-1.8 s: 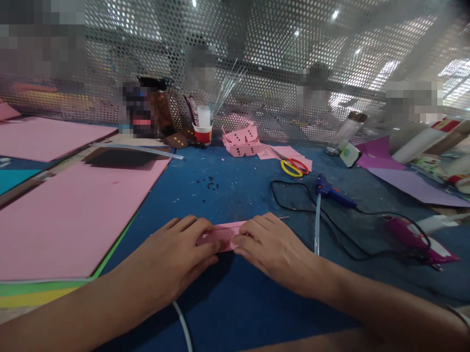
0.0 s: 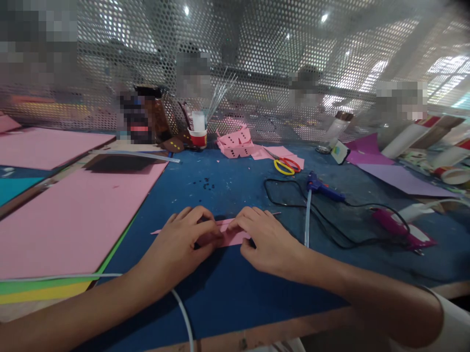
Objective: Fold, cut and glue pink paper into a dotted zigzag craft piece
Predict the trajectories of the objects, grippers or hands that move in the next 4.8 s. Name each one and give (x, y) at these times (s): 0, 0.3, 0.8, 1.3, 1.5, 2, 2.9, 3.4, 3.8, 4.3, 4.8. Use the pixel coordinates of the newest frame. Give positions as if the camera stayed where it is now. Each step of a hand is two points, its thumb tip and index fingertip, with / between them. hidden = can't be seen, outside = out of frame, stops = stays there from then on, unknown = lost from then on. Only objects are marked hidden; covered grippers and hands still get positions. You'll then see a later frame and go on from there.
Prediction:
left hand: (215, 238)/(220, 239) (216, 238)/(220, 238) (222, 238)/(220, 235) (216, 239)/(220, 235) (213, 241)/(220, 236) (207, 244)/(220, 236) (205, 241)/(221, 236) (205, 242)/(220, 238) (195, 245)/(221, 237) (213, 235)/(221, 235) (211, 225)/(218, 224)
right hand: (248, 239)/(232, 234) (251, 236)/(231, 234) (248, 234)/(230, 235) (248, 235)/(230, 235) (248, 234)/(230, 235) (250, 235)/(229, 237) (242, 233)/(231, 234) (245, 237)/(233, 235) (250, 234)/(232, 233) (240, 219)/(236, 219) (243, 219)/(239, 223)

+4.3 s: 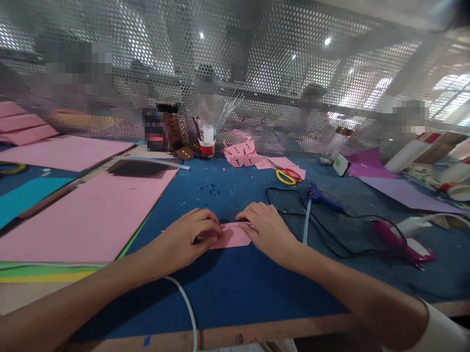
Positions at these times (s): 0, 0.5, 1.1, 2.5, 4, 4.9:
folded pink paper piece: (227, 235) (226, 235) (222, 220) (218, 206) (200, 181) (208, 192)
yellow and red scissors: (283, 173) (283, 173) (283, 173) (282, 173) (269, 221) (259, 227)
left hand: (216, 236)/(224, 236) (215, 227)/(222, 227) (211, 218)/(210, 224) (208, 206)/(208, 211) (183, 183)/(184, 182) (194, 192)/(198, 188)
right hand: (242, 223)/(238, 223) (244, 223)/(241, 226) (247, 213)/(244, 206) (284, 174)/(286, 169) (264, 232)/(264, 231) (253, 239)/(260, 241)

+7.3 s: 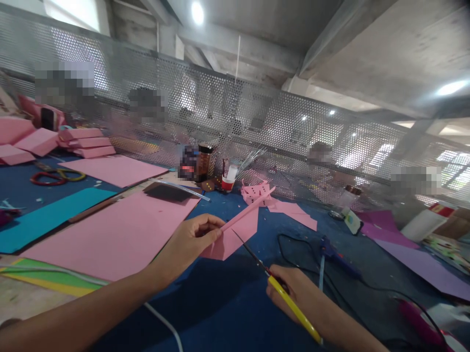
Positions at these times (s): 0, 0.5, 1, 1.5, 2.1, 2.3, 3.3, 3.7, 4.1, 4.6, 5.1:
folded pink paper piece: (233, 231) (233, 230) (233, 231) (233, 231) (234, 231) (234, 232) (229, 226) (232, 233) (235, 240) (238, 265) (240, 280)
yellow and red scissors: (272, 279) (273, 278) (273, 278) (273, 278) (274, 279) (273, 279) (292, 276) (304, 223) (293, 216) (295, 220) (295, 220)
left hand: (223, 229)/(225, 227) (222, 229)/(225, 227) (222, 229)/(225, 228) (223, 229)/(226, 228) (224, 230)/(225, 229) (224, 230)/(225, 229) (222, 224)/(222, 223) (224, 231)/(225, 230) (227, 237)/(226, 237) (229, 259)/(231, 259) (225, 267)/(233, 269)
right hand: (272, 289)/(278, 298) (275, 287)/(279, 300) (274, 288)/(278, 300) (276, 291)/(278, 299) (277, 292)/(279, 299) (277, 292)/(279, 299) (289, 285)/(297, 292) (304, 225)/(312, 227) (295, 214)/(298, 210) (310, 210)/(308, 206) (258, 293)/(252, 289)

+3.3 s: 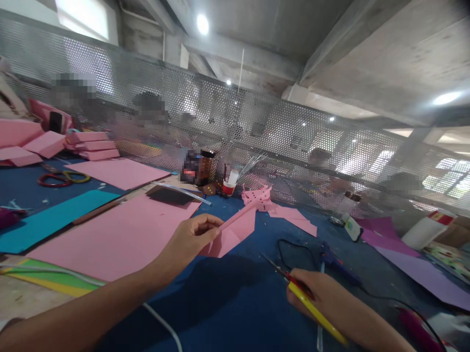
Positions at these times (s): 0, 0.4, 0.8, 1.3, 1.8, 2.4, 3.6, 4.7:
folded pink paper piece: (231, 231) (233, 238) (236, 245) (238, 269) (240, 285) stops
yellow and red scissors: (292, 283) (304, 229) (293, 221) (295, 225) stops
left hand: (223, 228)/(224, 227) (225, 235)/(226, 234) (228, 241)/(227, 241) (229, 263)/(232, 263) (225, 271)/(233, 274) (226, 271)/(233, 279) (233, 285)/(237, 293) (232, 285)/(237, 292)
right hand: (289, 291)/(297, 299) (304, 231)/(312, 233) (295, 220)/(298, 216) (310, 216)/(308, 212) (258, 299)/(252, 294) (248, 306)/(249, 300) (257, 305)/(251, 307) (257, 303)/(252, 308)

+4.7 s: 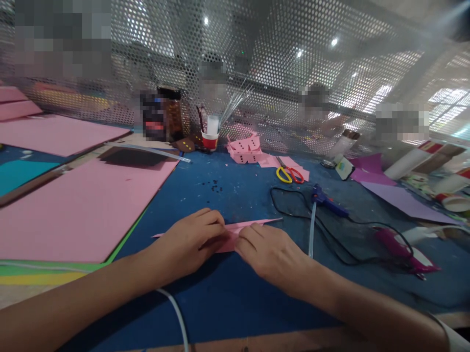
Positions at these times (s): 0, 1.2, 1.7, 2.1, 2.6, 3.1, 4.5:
left hand: (222, 238)/(228, 243) (223, 238)/(228, 242) (227, 251)/(227, 243) (226, 245)/(226, 247) (225, 234)/(226, 241) (225, 232)/(224, 240) (226, 243)/(228, 247)
right hand: (249, 248)/(245, 253) (249, 246)/(244, 249) (243, 248)/(241, 243) (241, 254)/(239, 242) (239, 252)/(240, 244) (254, 251)/(244, 246) (239, 244)/(240, 244)

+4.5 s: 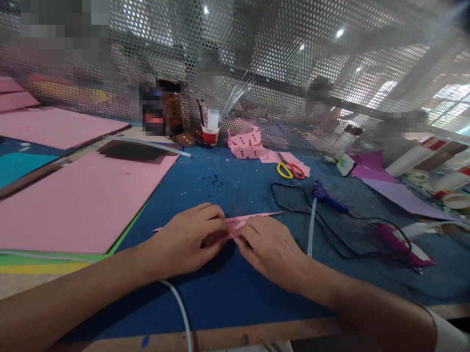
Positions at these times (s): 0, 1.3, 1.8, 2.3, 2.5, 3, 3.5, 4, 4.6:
left hand: (227, 236)/(228, 241) (234, 230)/(230, 230) (229, 224)/(233, 227) (228, 224)/(231, 227) (226, 223)/(231, 227) (229, 223)/(231, 227) (233, 223)/(231, 227) (233, 222)/(232, 223) (231, 223)/(232, 222)
right hand: (240, 238)/(240, 238) (239, 235)/(241, 234) (244, 231)/(246, 236) (245, 231)/(245, 234) (245, 232)/(245, 235) (245, 230)/(246, 235) (245, 231)/(246, 235) stops

